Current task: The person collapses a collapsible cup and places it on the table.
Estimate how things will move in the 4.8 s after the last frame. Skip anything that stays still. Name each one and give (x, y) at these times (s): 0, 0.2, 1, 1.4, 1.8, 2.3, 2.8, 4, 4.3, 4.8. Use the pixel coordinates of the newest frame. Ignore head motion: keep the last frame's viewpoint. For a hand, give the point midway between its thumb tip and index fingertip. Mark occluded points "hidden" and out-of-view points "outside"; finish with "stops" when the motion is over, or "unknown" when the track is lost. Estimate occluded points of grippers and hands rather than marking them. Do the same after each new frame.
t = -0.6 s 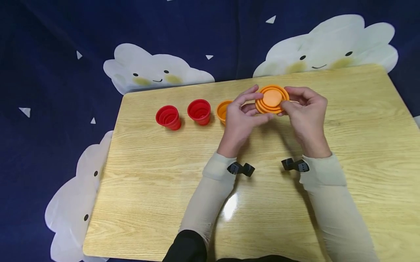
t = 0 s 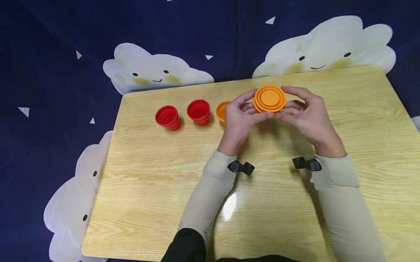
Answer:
orange collapsible cup: (270, 99) (274, 101) (280, 102) (278, 106) (274, 109) (277, 111) (275, 113) (272, 114) stops
left hand: (266, 100) (270, 102) (274, 105) (273, 108) (272, 110) (274, 112) (271, 115) (269, 119) stops
right hand: (280, 103) (283, 105) (286, 105) (285, 107) (282, 109) (285, 112) (281, 115) (280, 117) (281, 117) (285, 114)

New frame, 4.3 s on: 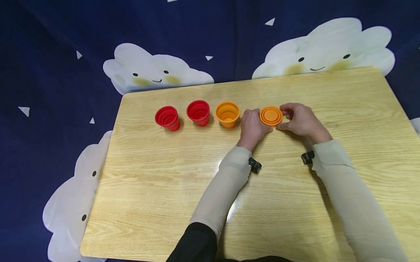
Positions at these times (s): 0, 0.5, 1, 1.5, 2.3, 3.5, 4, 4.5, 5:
orange collapsible cup: (228, 114) (228, 114) (228, 114) (228, 114) (228, 114) (242, 108) (249, 107) (252, 110) (255, 111)
left hand: (267, 120) (268, 121) (250, 125) (226, 125) (227, 118) (239, 111) (244, 108) (243, 106) (245, 103)
right hand: (280, 118) (284, 115) (276, 114) (265, 114) (246, 115) (251, 109) (257, 105) (263, 100) (265, 99)

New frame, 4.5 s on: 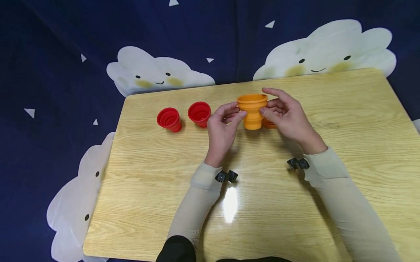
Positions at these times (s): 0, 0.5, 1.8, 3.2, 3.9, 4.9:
orange collapsible cup: (252, 111) (255, 112) (260, 120) (264, 109) (261, 106) (252, 99)
left hand: (243, 107) (245, 105) (254, 109) (255, 118) (258, 116) (254, 108)
right hand: (263, 101) (265, 100) (267, 108) (272, 101) (273, 97) (268, 101)

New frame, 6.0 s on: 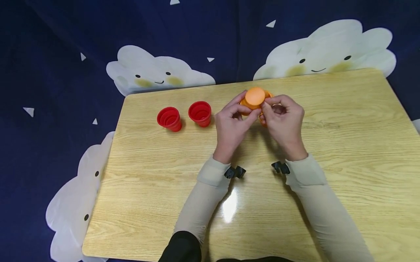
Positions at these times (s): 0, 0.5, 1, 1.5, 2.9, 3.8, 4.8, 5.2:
left hand: (258, 111) (256, 102) (254, 101) (251, 100) (248, 105) (251, 100) stops

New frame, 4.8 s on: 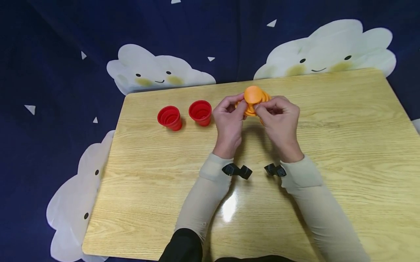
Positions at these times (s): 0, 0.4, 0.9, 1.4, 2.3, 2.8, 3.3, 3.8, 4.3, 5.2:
orange collapsible cup: (254, 100) (257, 100) (259, 98) (258, 99) (260, 100) (260, 98) (260, 102) (265, 97) stops
left hand: (248, 97) (250, 99) (255, 102) (255, 103) (254, 99) (253, 98) (255, 102) (261, 103) (256, 100) (254, 94)
right hand: (260, 106) (262, 105) (267, 100) (262, 95) (267, 95) (272, 91) (269, 99) (273, 90) (271, 91) (270, 93)

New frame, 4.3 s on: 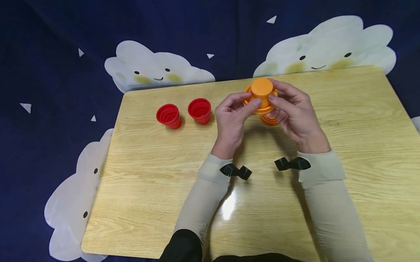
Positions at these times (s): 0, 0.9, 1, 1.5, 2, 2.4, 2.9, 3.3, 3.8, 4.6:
left hand: (256, 97) (254, 91) (253, 91) (251, 90) (253, 94) (255, 96) (255, 98) (252, 95) stops
right hand: (271, 88) (270, 90) (270, 91) (265, 93) (262, 94) (263, 92) (267, 87) (265, 87) (262, 88) (260, 91)

